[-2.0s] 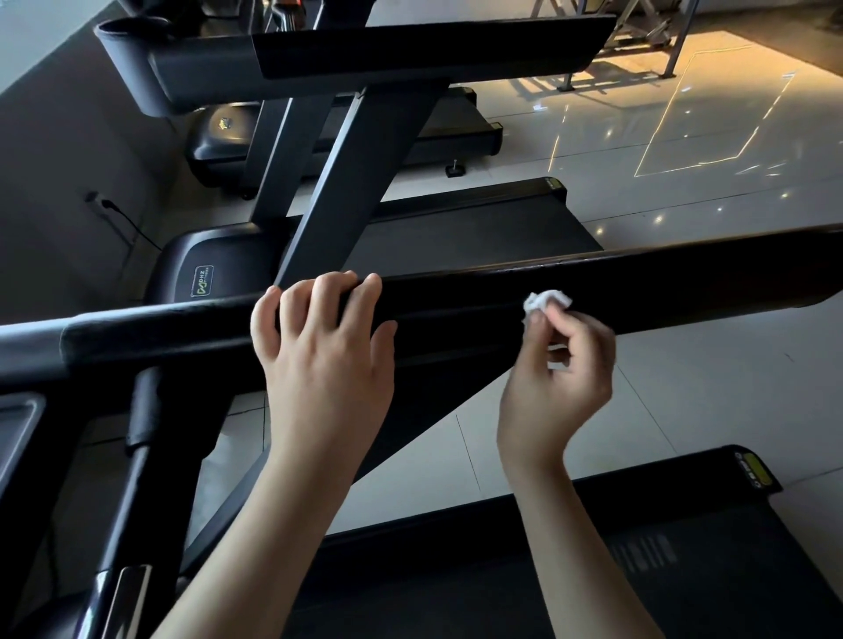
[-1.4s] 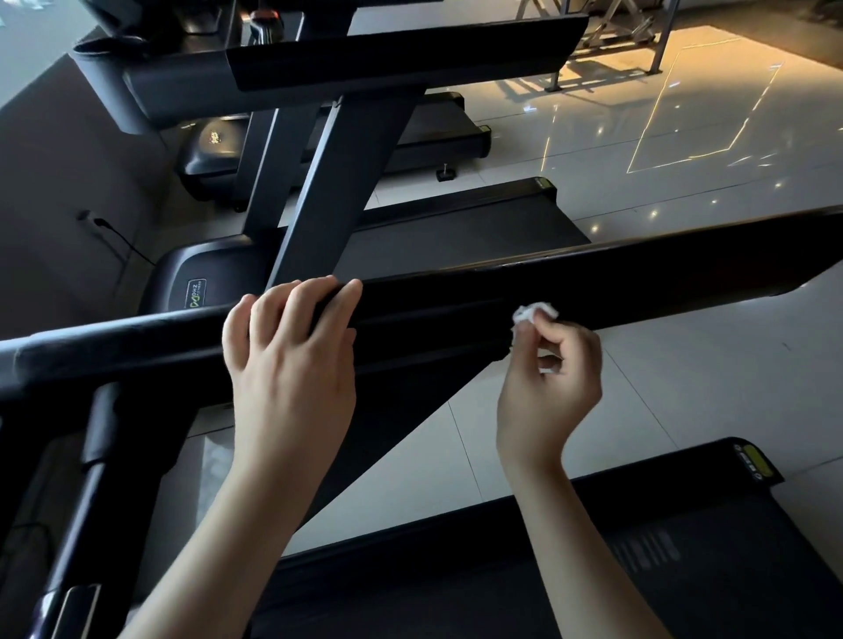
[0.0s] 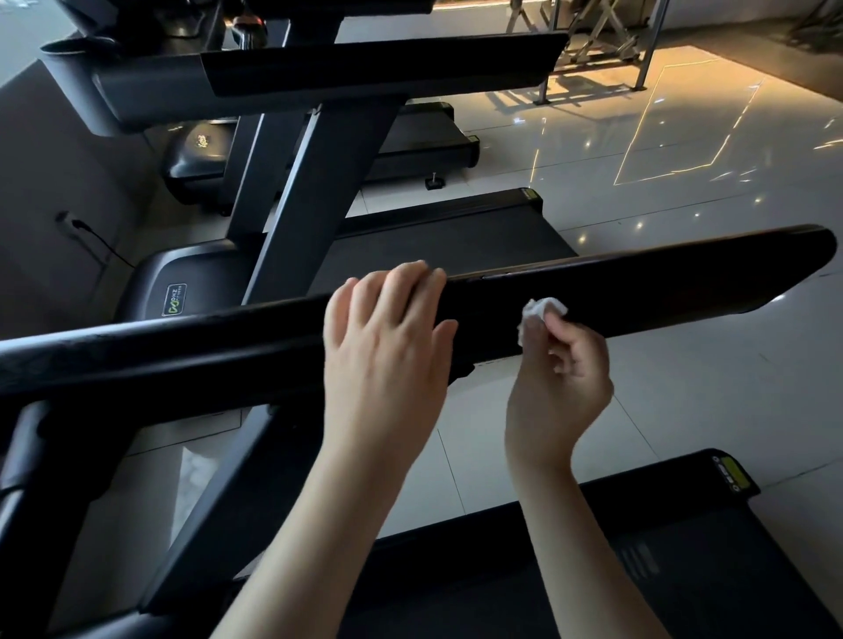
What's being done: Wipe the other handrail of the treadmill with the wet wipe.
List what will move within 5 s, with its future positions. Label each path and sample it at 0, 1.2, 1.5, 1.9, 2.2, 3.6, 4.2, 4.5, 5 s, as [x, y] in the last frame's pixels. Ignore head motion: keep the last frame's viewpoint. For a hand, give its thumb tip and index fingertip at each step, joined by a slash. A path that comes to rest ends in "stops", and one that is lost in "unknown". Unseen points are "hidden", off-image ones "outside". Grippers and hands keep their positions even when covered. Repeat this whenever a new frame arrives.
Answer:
crumpled white wet wipe: [541, 311] [519, 339] [545, 307] [588, 305] [576, 323] [614, 307] [623, 323] [657, 284] [618, 305]
left hand: [441, 316]/[429, 276] [434, 319]/[427, 286] [437, 315]/[427, 288] [438, 314]/[428, 285] [474, 318]/[477, 270] [513, 304]/[488, 276] [518, 301]/[484, 277] [517, 305]/[486, 280] [544, 310]/[523, 264]
right hand: [530, 322]/[535, 315] [516, 348]/[520, 341] [550, 322]/[551, 310] [586, 318]/[586, 308] [572, 334]/[577, 329] [615, 315]/[620, 308] [619, 329]/[630, 320] [660, 295]/[658, 290] [634, 310]/[629, 309]

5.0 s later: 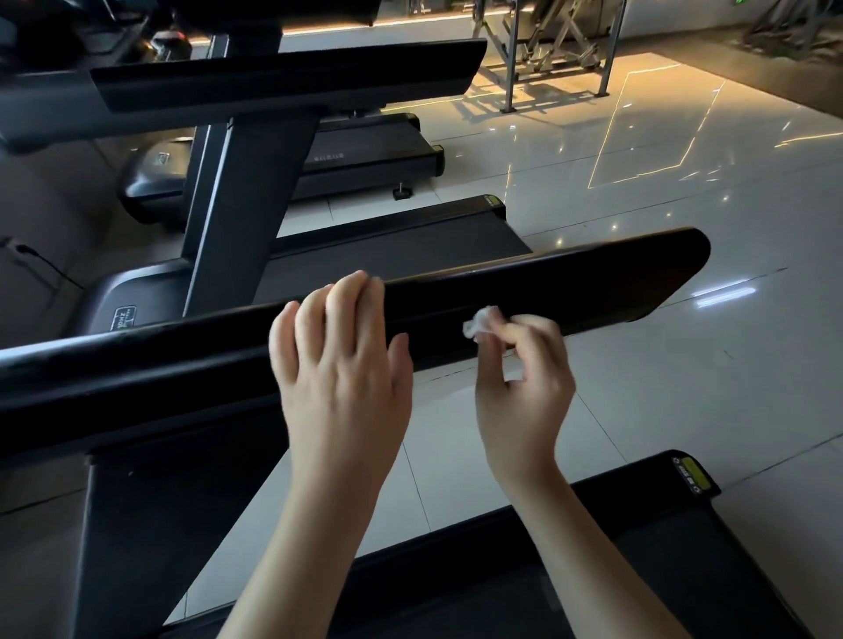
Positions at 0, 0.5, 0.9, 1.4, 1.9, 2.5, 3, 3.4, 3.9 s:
crumpled white wet wipe: [479, 323] [527, 328] [495, 308] [548, 308] [531, 323] [575, 292] [596, 307] [616, 306] [590, 288]
left hand: [385, 333]/[359, 285] [418, 317]/[390, 288] [423, 315]/[392, 287] [434, 316]/[405, 275] [453, 310]/[432, 275] [477, 312]/[462, 264] [490, 301]/[480, 271] [491, 300]/[478, 270] [498, 302]/[476, 272]
right hand: [496, 327]/[490, 326] [533, 338]/[530, 331] [516, 305]/[509, 303] [556, 317]/[556, 312] [543, 330]/[539, 329] [585, 302]/[581, 298] [595, 315]/[599, 309] [609, 315]/[618, 307] [602, 294]/[600, 296]

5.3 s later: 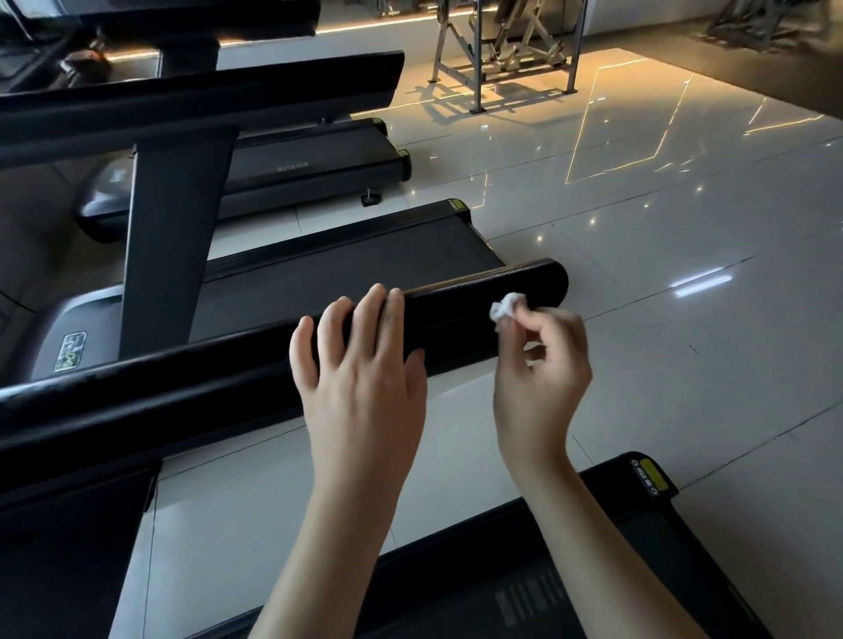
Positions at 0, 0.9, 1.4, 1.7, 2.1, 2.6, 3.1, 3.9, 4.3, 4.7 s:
crumpled white wet wipe: [506, 307] [527, 300] [535, 287] [528, 314] [522, 343] [542, 321] [557, 263] [533, 260] [525, 264] [504, 274]
left hand: [402, 349]/[382, 295] [405, 336]/[381, 298] [405, 337]/[384, 298] [425, 329]/[404, 293] [427, 331]/[405, 291] [427, 334]/[401, 294] [445, 331]/[403, 300] [493, 272]/[479, 285] stops
right hand: [511, 316]/[508, 317] [531, 313]/[528, 311] [553, 295]/[545, 300] [539, 321]/[533, 326] [528, 348]/[522, 347] [545, 330]/[548, 321] [559, 264]/[559, 250] [533, 255]/[529, 256] [522, 261]/[522, 263] [501, 273]/[501, 274]

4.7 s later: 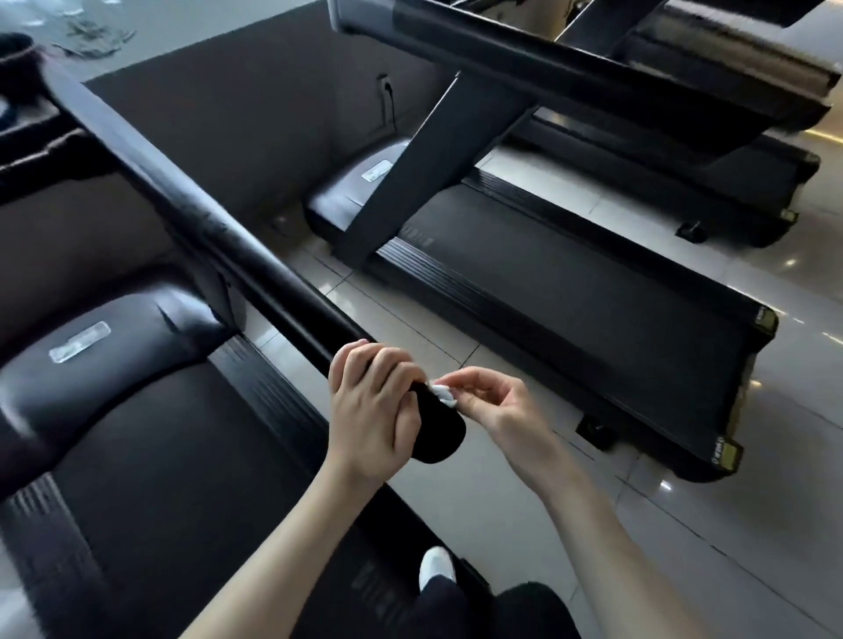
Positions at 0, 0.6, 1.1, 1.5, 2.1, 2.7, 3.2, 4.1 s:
crumpled white wet wipe: [443, 394] [444, 389] [463, 425] [448, 425] [423, 458] [422, 417] [455, 428] [425, 400]
left hand: [408, 385]/[417, 378] [404, 378]/[418, 368] [390, 390]/[416, 367] [390, 394]/[404, 365] [388, 393]/[406, 368] [394, 398]/[403, 365] [395, 409]/[405, 369] [372, 407]/[393, 378]
right hand: [446, 391]/[433, 390] [448, 389]/[429, 389] [457, 429]/[473, 431] [453, 421]/[465, 430] [432, 450]/[430, 441] [425, 416]/[427, 410] [461, 424]/[463, 422] [426, 397]/[424, 396]

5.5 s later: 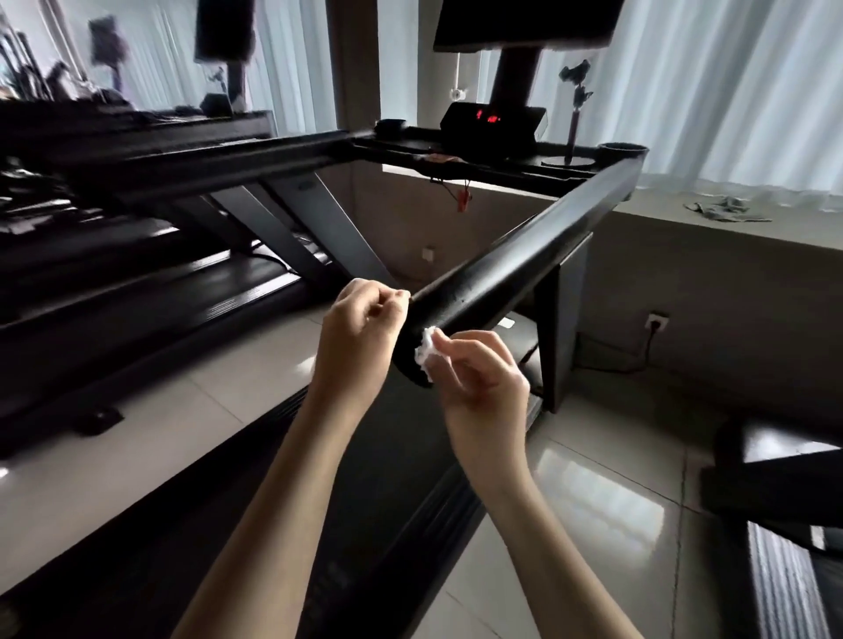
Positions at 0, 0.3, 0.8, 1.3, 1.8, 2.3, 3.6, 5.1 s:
crumpled white wet wipe: [427, 348] [443, 360] [461, 352] [459, 305] [467, 281] [488, 293] [498, 254] [502, 297]
left hand: [402, 293]/[406, 313] [399, 290]/[401, 314] [388, 295]/[413, 298] [386, 296]/[410, 296] [391, 291]/[402, 295] [444, 308]/[424, 304] [443, 310]/[426, 301] [487, 289]/[460, 284]
right hand: [428, 351]/[428, 352] [440, 361]/[445, 365] [455, 355]/[463, 353] [467, 312]/[460, 300] [475, 274]/[466, 269] [493, 297]/[489, 302] [509, 255]/[496, 247] [511, 306]/[511, 307]

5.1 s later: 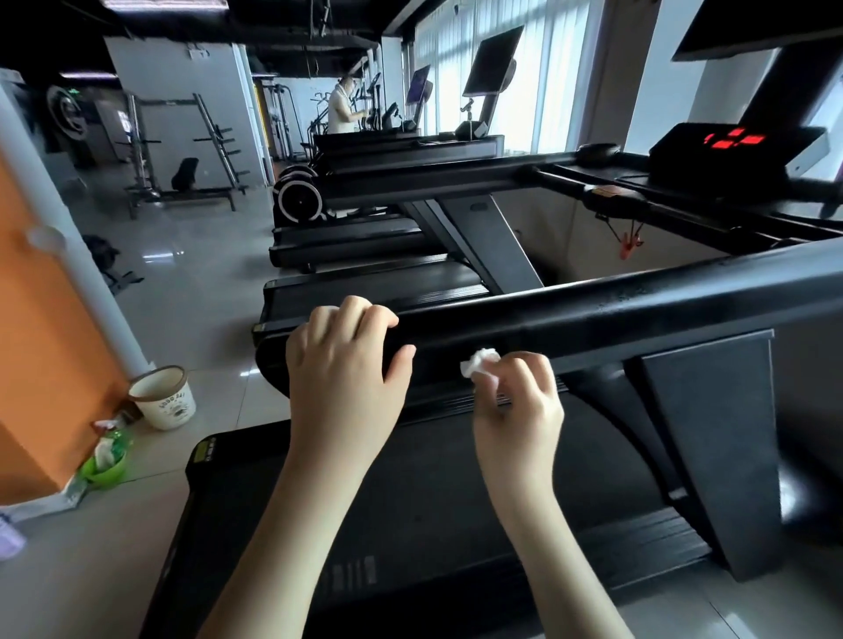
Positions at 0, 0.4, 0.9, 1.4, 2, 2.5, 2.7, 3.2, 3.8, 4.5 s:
crumpled white wet wipe: [479, 364] [522, 303] [522, 329] [568, 337] [574, 308] [582, 312] [619, 310] [594, 338] [611, 295] [639, 330]
left hand: [404, 342]/[385, 328] [403, 345]/[386, 329] [456, 347]/[455, 314] [467, 339]/[455, 317] [461, 344]/[451, 321] [504, 333]/[494, 304] [525, 331]/[516, 301] [523, 328]/[516, 302] [535, 323]/[513, 305] [539, 324]/[514, 300]
right hand: [493, 380]/[483, 379] [545, 310]/[528, 295] [539, 337]/[528, 341] [579, 352]/[570, 354] [594, 325]/[578, 311] [598, 325]/[576, 313] [634, 316]/[618, 297] [602, 345]/[601, 344] [628, 300]/[614, 285] [658, 346]/[643, 339]

